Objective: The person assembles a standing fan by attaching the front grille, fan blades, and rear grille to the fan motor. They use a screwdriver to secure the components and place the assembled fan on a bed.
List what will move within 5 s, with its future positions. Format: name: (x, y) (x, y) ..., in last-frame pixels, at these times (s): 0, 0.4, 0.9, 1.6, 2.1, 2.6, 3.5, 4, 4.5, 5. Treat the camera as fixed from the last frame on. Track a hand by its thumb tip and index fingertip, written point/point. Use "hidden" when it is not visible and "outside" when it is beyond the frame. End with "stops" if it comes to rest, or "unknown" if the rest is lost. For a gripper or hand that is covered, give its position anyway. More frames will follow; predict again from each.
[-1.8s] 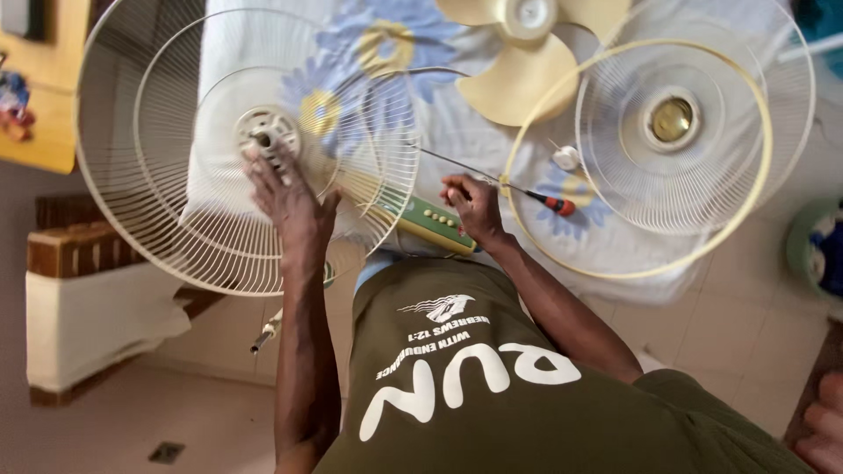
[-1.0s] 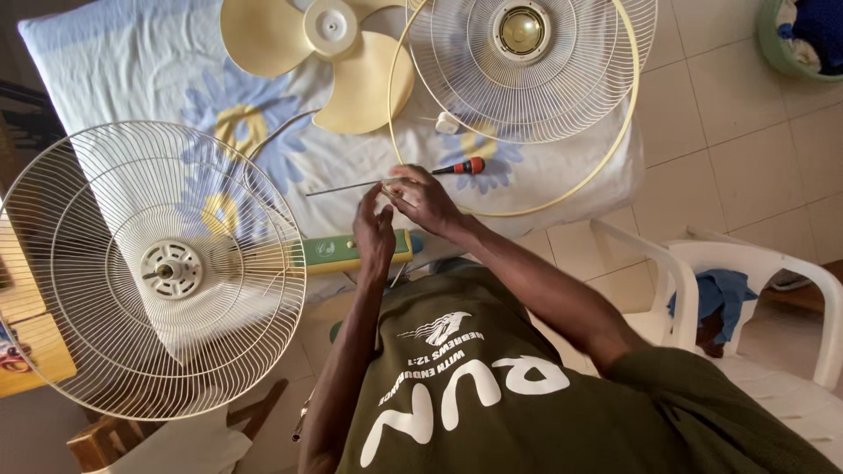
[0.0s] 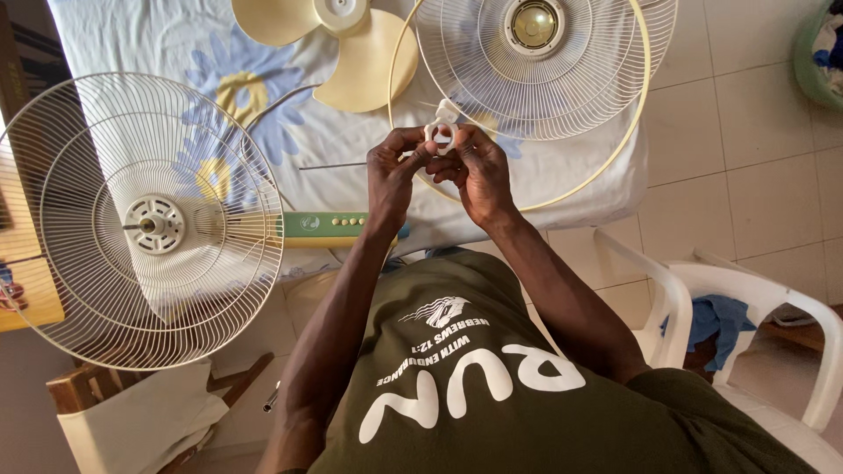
white plastic locking nut: (441, 136) (433, 160) (299, 229) (130, 241) (151, 233) (154, 240) (162, 238) (158, 241) (160, 239) (153, 245)
left hand: (433, 145)/(434, 134) (427, 163)/(424, 156) (293, 228)/(288, 220) (141, 256)/(123, 244) (158, 240)/(144, 233) (166, 245)/(159, 250) (163, 252)/(141, 249) (172, 252)/(142, 245) stops
right hand: (466, 132)/(446, 133) (438, 167)/(444, 136) (300, 253)/(278, 220) (132, 246)/(98, 239) (159, 237)/(133, 236) (161, 247)/(131, 248) (180, 250)/(160, 222) (172, 232)/(141, 239) (172, 244)/(151, 236) (173, 247)/(154, 252)

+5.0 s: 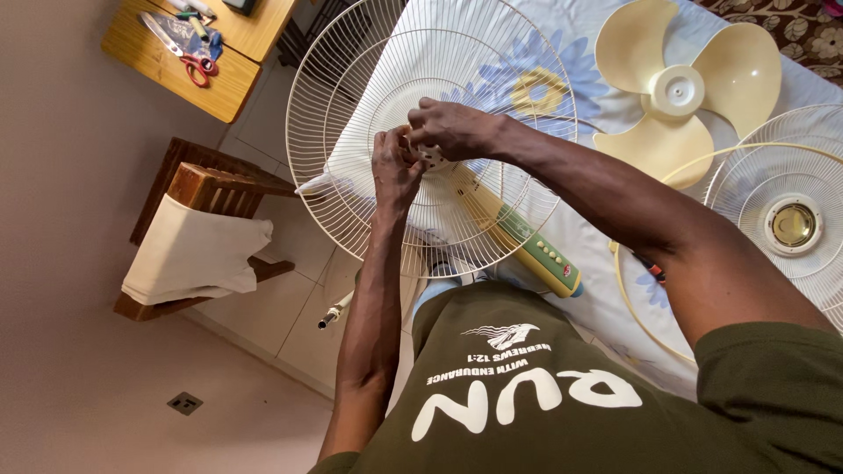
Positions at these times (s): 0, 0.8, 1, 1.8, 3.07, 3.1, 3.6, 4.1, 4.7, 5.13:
white plastic locking nut: (419, 142) (425, 142) (427, 139) (432, 141) (433, 145) stops
right hand: (431, 156)/(415, 149) (435, 151)/(423, 140) (426, 154)/(454, 135) (426, 132)/(420, 129) (439, 164)/(429, 141) (439, 165)/(430, 141) (419, 149)/(450, 137) (432, 158)/(434, 135) (419, 145)/(447, 130) (437, 162)/(445, 137)

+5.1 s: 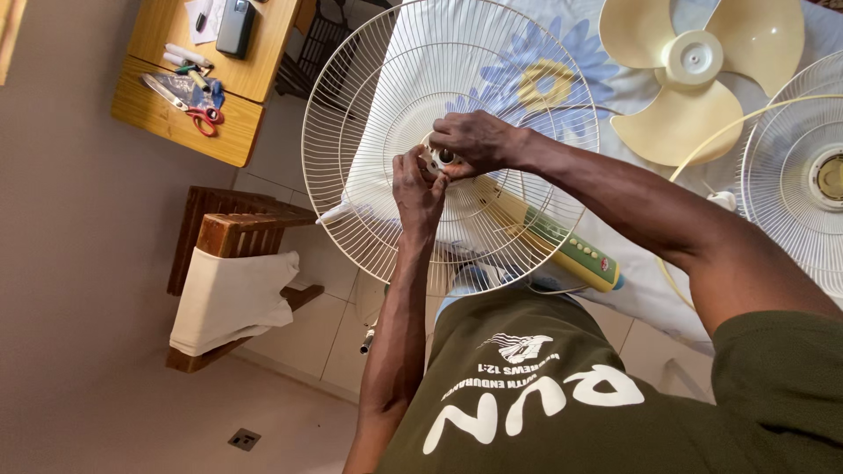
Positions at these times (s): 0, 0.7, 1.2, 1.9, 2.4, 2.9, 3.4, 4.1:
white plastic locking nut: (443, 155) (442, 156) (422, 160) (384, 153) (400, 159) (404, 159) stops
cream three-blade fan propeller: (693, 58) (693, 58) (693, 58) (693, 58) (693, 58) (693, 58) (690, 24) (592, 3)
left hand: (446, 175)/(424, 149) (432, 180)/(423, 148) (443, 166)/(415, 152) (402, 157)/(395, 143) (416, 160)/(401, 144) (418, 159)/(405, 143) (428, 181)/(403, 149) (412, 181)/(394, 160)
right hand: (444, 172)/(447, 146) (430, 169)/(450, 143) (458, 181)/(465, 155) (593, 270)/(597, 248) (533, 183)/(560, 124) (573, 143)/(568, 135) (625, 114)/(617, 105) (605, 150)/(591, 144)

